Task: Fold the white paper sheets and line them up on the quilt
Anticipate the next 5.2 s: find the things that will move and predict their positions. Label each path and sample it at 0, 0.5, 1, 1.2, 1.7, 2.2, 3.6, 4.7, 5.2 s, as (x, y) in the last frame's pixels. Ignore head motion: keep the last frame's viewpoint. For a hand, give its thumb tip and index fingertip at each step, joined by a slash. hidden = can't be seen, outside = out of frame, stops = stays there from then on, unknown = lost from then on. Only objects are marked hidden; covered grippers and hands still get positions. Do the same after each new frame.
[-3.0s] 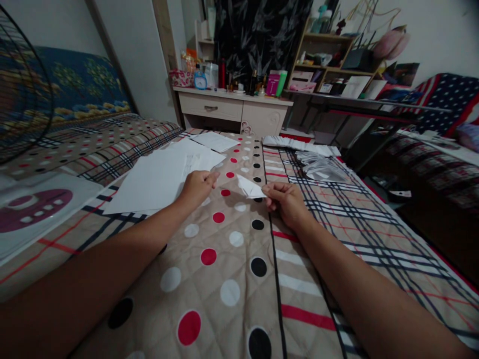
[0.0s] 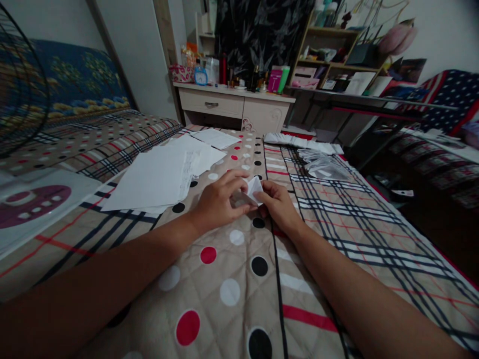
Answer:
small folded white paper: (252, 191) (246, 188) (243, 196) (243, 201) (240, 205) (245, 192) (247, 185) (247, 188) (251, 188)
left hand: (252, 207)/(248, 196) (252, 196)/(241, 189) (251, 194)/(249, 186) (253, 196)/(250, 189) (246, 190)/(245, 190) (252, 191)/(246, 191) (255, 195)/(245, 191) (236, 173)/(231, 182) (251, 188)/(247, 178)
right hand: (253, 195)/(253, 194) (253, 188)/(250, 200) (249, 190)/(251, 200) (249, 193)/(252, 198) (246, 194)/(251, 195) (251, 187)/(258, 190) (250, 187)/(254, 196) (252, 188)/(257, 199) (261, 193)/(249, 183)

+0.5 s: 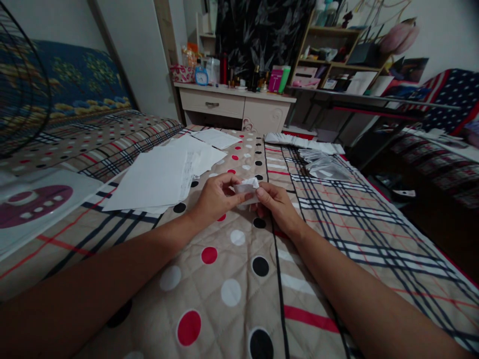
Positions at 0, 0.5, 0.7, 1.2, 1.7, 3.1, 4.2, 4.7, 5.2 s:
small folded white paper: (247, 188) (243, 196) (244, 201) (241, 205) (246, 192) (248, 185) (247, 188) (252, 188) (248, 184)
left hand: (253, 196)/(242, 190) (252, 195)/(250, 186) (253, 197)/(250, 189) (247, 190)/(246, 191) (252, 191)/(246, 192) (256, 195)/(246, 191) (237, 173)/(231, 182) (251, 188)/(248, 178) (247, 189)/(245, 173)
right hand: (254, 189)/(251, 201) (250, 190)/(252, 201) (250, 193)/(253, 199) (247, 194)/(252, 195) (252, 187)/(259, 190) (251, 187)/(255, 196) (253, 188)/(257, 199) (262, 193)/(249, 183) (260, 190)/(250, 180)

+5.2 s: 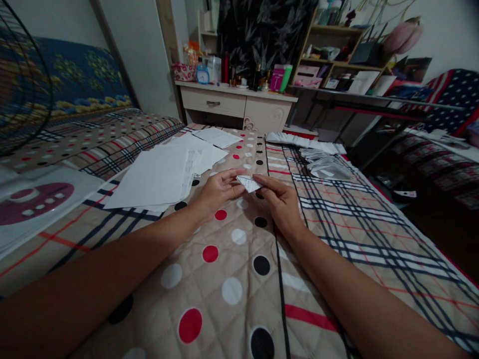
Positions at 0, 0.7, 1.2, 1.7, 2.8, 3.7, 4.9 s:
small folded white paper: (249, 183) (249, 184) (246, 191) (254, 189) (246, 187) (247, 188) (257, 193)
left hand: (248, 188)/(246, 172) (243, 185)/(248, 181) (245, 184)/(251, 184) (251, 188)/(254, 190) (230, 192)/(237, 189) (241, 195)/(239, 190) (235, 194)/(254, 191)
right hand: (262, 189)/(252, 179) (256, 188)/(262, 180) (250, 190)/(250, 191) (255, 191)/(254, 193) (264, 192)/(262, 189) (256, 194)/(259, 194) (272, 193)/(262, 178)

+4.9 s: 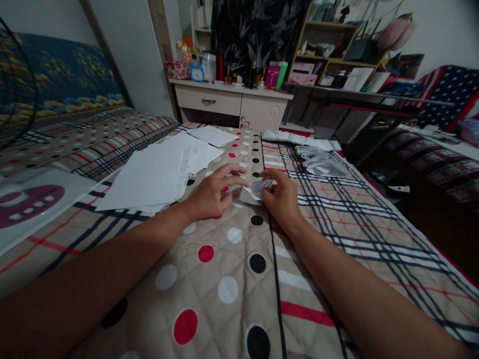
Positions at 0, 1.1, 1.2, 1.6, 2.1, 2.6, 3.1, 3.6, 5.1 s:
small folded white paper: (253, 191) (254, 192) (253, 194) (253, 194) (247, 190) (243, 185) stops
left hand: (231, 192)/(249, 189) (237, 198)/(244, 201) (239, 201)/(245, 202) (244, 197)/(244, 195) (243, 196)/(242, 183) (241, 193)/(245, 174) (245, 193)/(247, 184) (239, 188)/(243, 172) (238, 184)/(235, 176)
right hand: (268, 191)/(258, 176) (260, 194)/(254, 186) (258, 193)/(252, 186) (264, 190)/(252, 189) (250, 197)/(255, 196) (247, 195)/(253, 194) (247, 192)/(256, 193) (250, 189)/(257, 192) (252, 188)/(257, 188)

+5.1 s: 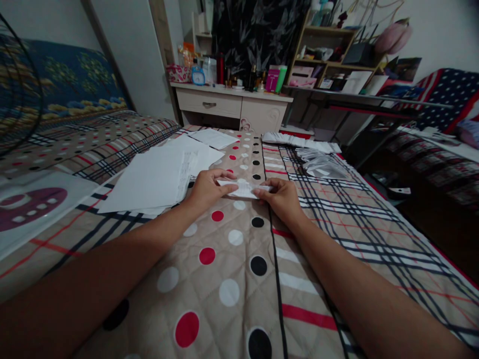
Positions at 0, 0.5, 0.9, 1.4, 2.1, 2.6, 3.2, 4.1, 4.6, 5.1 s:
left hand: (239, 187)/(236, 178) (241, 183)/(240, 182) (244, 193)/(243, 180) (240, 192)/(241, 178) (238, 178)/(234, 165) (242, 193)/(240, 185) (241, 198)/(240, 192) (244, 202)/(241, 203) (239, 204)/(237, 205) (238, 192)/(237, 194)
right hand: (252, 190)/(258, 190) (258, 185)/(261, 184) (260, 183)/(263, 184) (259, 183)/(262, 181) (263, 180)/(266, 177) (251, 195)/(258, 188) (251, 196)/(252, 194) (245, 198)/(249, 201) (256, 184)/(263, 203) (247, 193)/(255, 195)

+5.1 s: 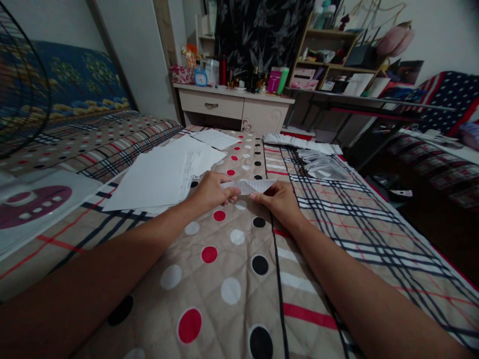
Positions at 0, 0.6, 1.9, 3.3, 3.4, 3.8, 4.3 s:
small folded white paper: (248, 186) (248, 187) (252, 185) (249, 191) (250, 191) (251, 188) (323, 176)
left hand: (240, 192)/(239, 194) (235, 191)/(237, 193) (240, 185)/(239, 180) (236, 189)/(238, 188) stops
right hand: (249, 193)/(257, 195) (254, 190)/(256, 193) (256, 193)/(257, 184) (264, 191)/(268, 194) (266, 189)/(269, 192) (270, 185)/(266, 183) (340, 180)/(344, 174)

